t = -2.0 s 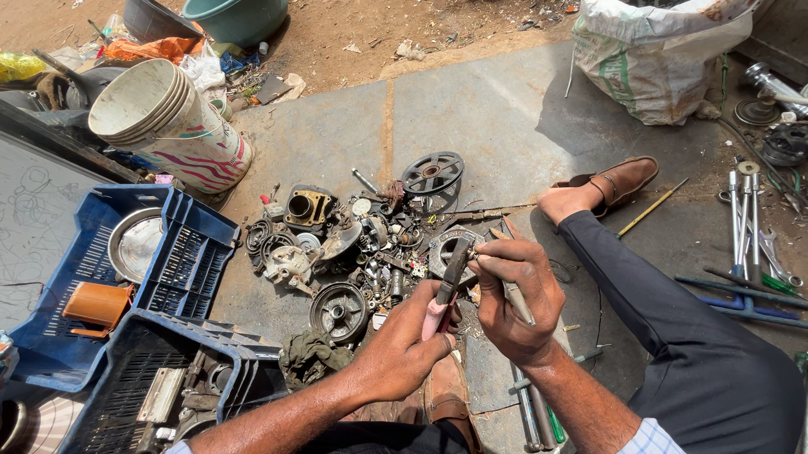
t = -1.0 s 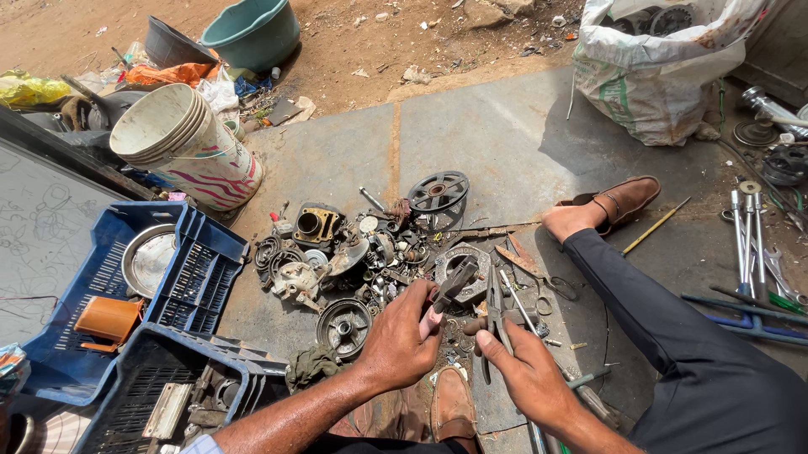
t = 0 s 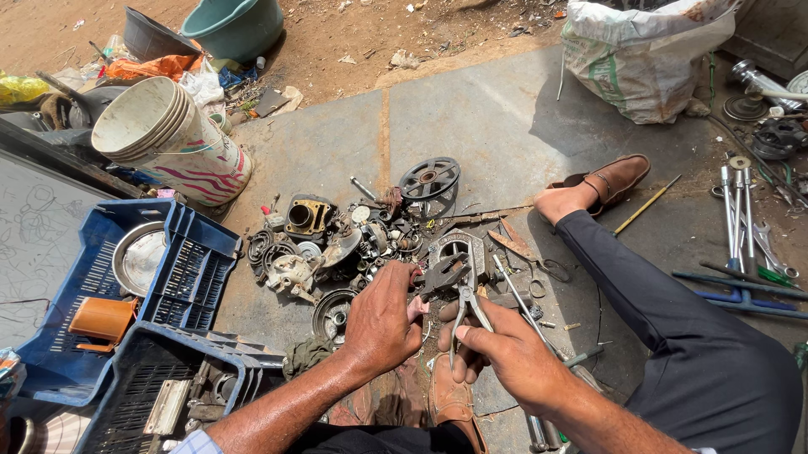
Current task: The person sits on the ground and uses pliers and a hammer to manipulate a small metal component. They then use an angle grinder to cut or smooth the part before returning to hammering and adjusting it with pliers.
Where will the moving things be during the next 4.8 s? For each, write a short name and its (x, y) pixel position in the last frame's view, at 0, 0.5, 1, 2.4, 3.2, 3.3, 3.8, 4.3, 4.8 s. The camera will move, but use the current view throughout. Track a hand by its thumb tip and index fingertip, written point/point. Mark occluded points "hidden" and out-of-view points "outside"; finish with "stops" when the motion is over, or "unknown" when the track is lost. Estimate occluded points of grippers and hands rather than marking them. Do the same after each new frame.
pink and red handled pliers: (422, 290) (431, 280) (443, 311) (432, 297) (442, 334) (445, 333) (445, 334) (440, 323) (433, 306)
steel needle-nose pliers: (467, 300) (465, 271) (493, 248) (511, 307) (509, 320) (507, 319) (505, 329) (504, 311) (513, 310)
small metal component: (462, 261) (460, 234) (452, 252) (453, 244) (479, 288) (482, 287) (486, 291) (486, 280) (473, 257)
left hand: (416, 307)/(414, 275) (426, 303)/(424, 274) (462, 339)/(467, 327) (442, 330)/(451, 313) (444, 372)/(466, 364) (439, 374)/(465, 364) (437, 377)/(457, 367) (434, 366)/(443, 356) (434, 337)/(428, 315)
right hand: (466, 331)/(445, 322) (445, 281)/(450, 273) (491, 221)/(505, 218) (504, 322)/(478, 305) (512, 324)/(512, 353) (506, 326)/(506, 354) (506, 332)/(501, 361) (494, 332)/(502, 322) (503, 330)/(483, 318)

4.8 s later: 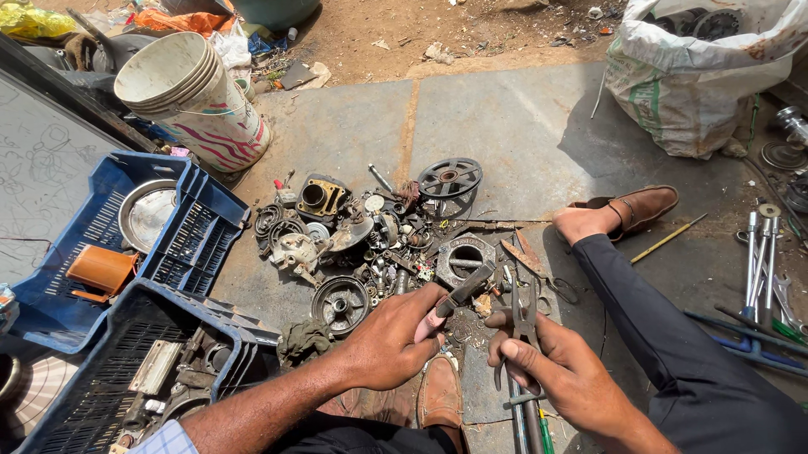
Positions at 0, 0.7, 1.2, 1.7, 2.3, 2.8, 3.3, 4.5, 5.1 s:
steel needle-nose pliers: (524, 325) (535, 287) (535, 286) (528, 289) (532, 287) (525, 285) (526, 282) (542, 291) (531, 278)
small metal component: (491, 266) (510, 289) (511, 287) (508, 281) (503, 275) (504, 281) (507, 278) stops
left hand: (439, 340)/(436, 317) (435, 331)/(437, 298) (437, 329)/(435, 298) (442, 329)/(441, 301) (434, 340)/(447, 310) (442, 350)/(451, 325) (450, 338)/(451, 317) (447, 330)/(447, 306) (444, 322)/(440, 299)
right hand: (511, 345)/(490, 328) (514, 297)/(504, 309) (514, 298)/(504, 303) (509, 303)/(504, 314) (503, 303)/(501, 307) (503, 303)/(502, 317) (517, 294)/(515, 318) (503, 303)/(509, 292) (515, 281)/(503, 298)

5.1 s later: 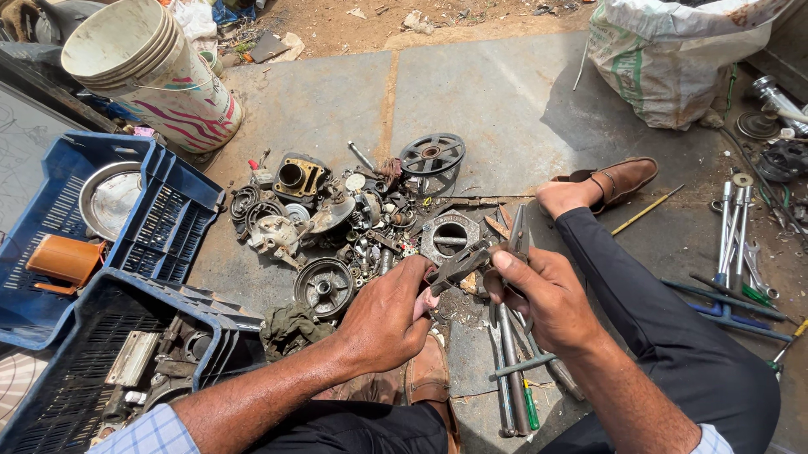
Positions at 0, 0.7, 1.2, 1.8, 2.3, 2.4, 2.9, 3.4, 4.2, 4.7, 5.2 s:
pink and red handled pliers: (436, 284) (432, 283) (434, 284) (427, 281) (432, 284) (431, 283) (426, 277) (411, 279) (388, 298) (391, 298) (385, 288)
steel needle-nose pliers: (516, 253) (512, 253) (525, 253) (510, 247) (522, 274) (518, 277) (516, 314) (487, 322) (462, 348) (454, 342) (446, 340)
small metal component: (492, 250) (490, 249) (486, 245) (479, 241) (481, 244) (481, 244) (459, 224) (476, 277) (448, 335) (450, 325) (445, 319)
left hand: (430, 301)/(426, 278) (425, 301)/(424, 279) (423, 306)/(425, 284) (420, 299)/(421, 271) (417, 311)/(425, 280) (419, 313)/(426, 279) (423, 316)/(431, 285) (409, 298)/(414, 259) (387, 279)/(394, 256) (394, 279)/(391, 255) (405, 282)/(385, 252)
right hand: (500, 257)/(489, 275) (498, 253)/(485, 268) (482, 269)/(484, 255) (490, 249)/(475, 261) (477, 263)/(479, 252) (475, 262)/(482, 252) (494, 310)/(487, 301) (481, 360)/(447, 322) (470, 394)/(431, 358) (464, 388)/(419, 332) (442, 369)/(410, 348)

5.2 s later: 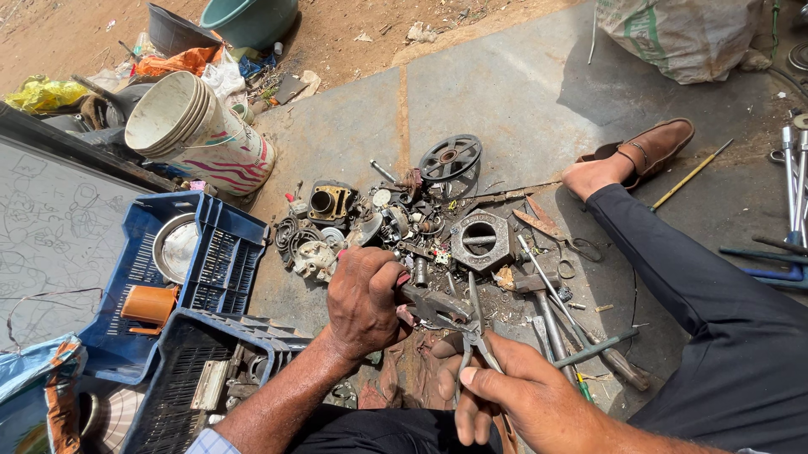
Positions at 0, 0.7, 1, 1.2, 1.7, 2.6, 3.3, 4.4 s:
pink and red handled pliers: (404, 298) (405, 273) (409, 238) (410, 233) (404, 249) (416, 251) (442, 278) (443, 268)
steel needle-nose pliers: (473, 340) (465, 301) (456, 231) (459, 224) (460, 258) (499, 285) (544, 287) (540, 300)
small metal component: (466, 320) (462, 272) (443, 195) (446, 187) (442, 209) (472, 277) (494, 298) (496, 297)
left hand: (424, 288)/(398, 263) (422, 272)/(399, 242) (449, 256)/(405, 219) (444, 251)/(404, 221) (409, 260)/(400, 234) (463, 285)/(446, 259) (485, 305)/(468, 280) (490, 307)/(475, 275)
right hand: (471, 370)/(440, 352) (423, 345)/(436, 332) (428, 269)/(428, 254) (427, 262)/(428, 253) (446, 287)/(431, 286) (490, 306)/(486, 284) (506, 307)/(502, 296) (504, 308)/(496, 290)

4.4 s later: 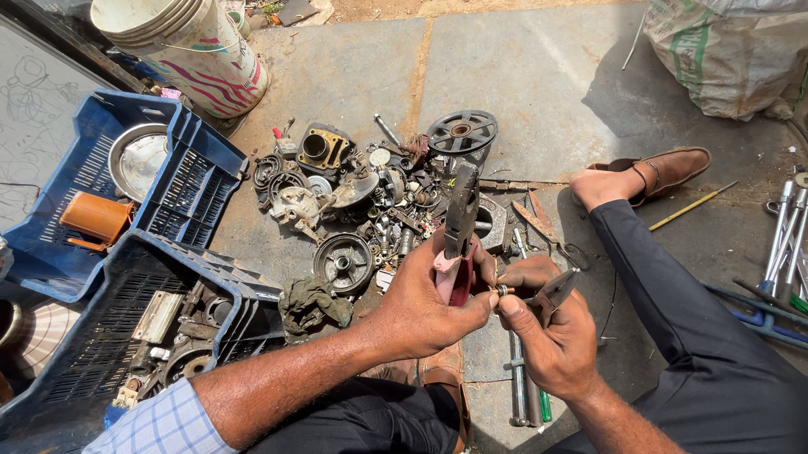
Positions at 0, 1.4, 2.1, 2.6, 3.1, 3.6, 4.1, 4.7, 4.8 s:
pink and red handled pliers: (453, 250) (484, 279) (488, 280) (488, 279) (487, 280) (485, 277) (483, 275) (444, 271) (442, 273)
steel needle-nose pliers: (545, 303) (600, 283) (603, 271) (574, 295) (575, 293) (587, 277) (574, 272) (691, 328) (775, 338)
small metal component: (501, 290) (540, 235) (540, 238) (538, 240) (539, 240) (539, 234) (534, 231) (482, 232) (478, 238)
left hand: (494, 300)/(485, 263) (481, 324)/(496, 295) (485, 326)/(493, 291) (484, 327)/(486, 303) (486, 326)/(479, 306) (483, 312)/(480, 287) (475, 301)/(478, 281) (443, 303)/(440, 288) (437, 304)/(436, 292)
right hand: (507, 303)/(500, 283) (553, 260)/(561, 256) (549, 255)/(551, 251) (535, 260)/(545, 256) (538, 255)/(550, 254) (533, 259)/(551, 241) (529, 252)/(540, 244) (685, 331)/(677, 297) (765, 332)/(778, 308)

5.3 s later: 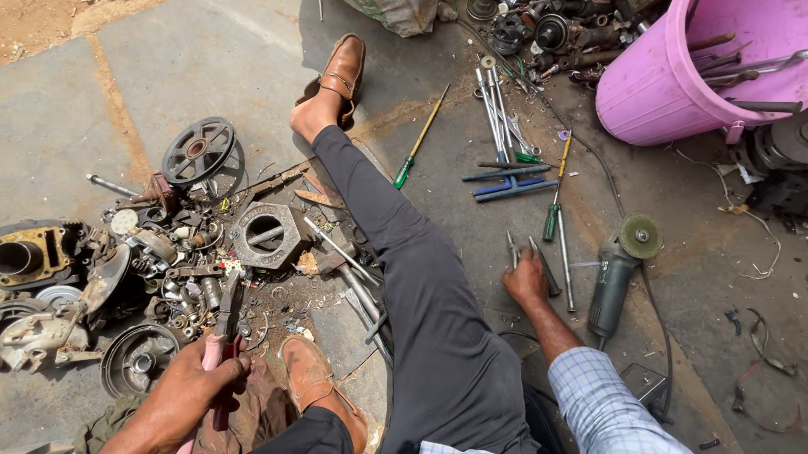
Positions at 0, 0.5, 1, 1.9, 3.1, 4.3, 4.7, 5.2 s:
pink and red handled pliers: (223, 338) (202, 301) (120, 271) (250, 296) (296, 278) (369, 294) (376, 297) (356, 299)
steel needle-nose pliers: (514, 255) (512, 273) (509, 283) (503, 301) hidden hidden hidden hidden
small metal component: (236, 274) (197, 220) (77, 195) (252, 248) (272, 234) (347, 252) (355, 257) (340, 258)
angle grinder: (619, 271) (619, 271) (618, 271) (616, 272) (502, 187) (374, 240) (383, 246) (394, 240)
left hand: (248, 359)/(241, 356) (231, 321)/(233, 317) (163, 288)/(152, 283) (265, 299)/(267, 297) (314, 287)/(317, 278) (398, 305)/(385, 302) (408, 308)/(388, 295) (382, 309)/(370, 307)
right hand: (506, 263)/(521, 245) (503, 283)/(514, 259) (267, 278)/(268, 250) (612, 272)/(684, 285) (508, 208)/(497, 190) (393, 213)/(368, 229) (399, 214)/(364, 238) (416, 202)/(390, 230)

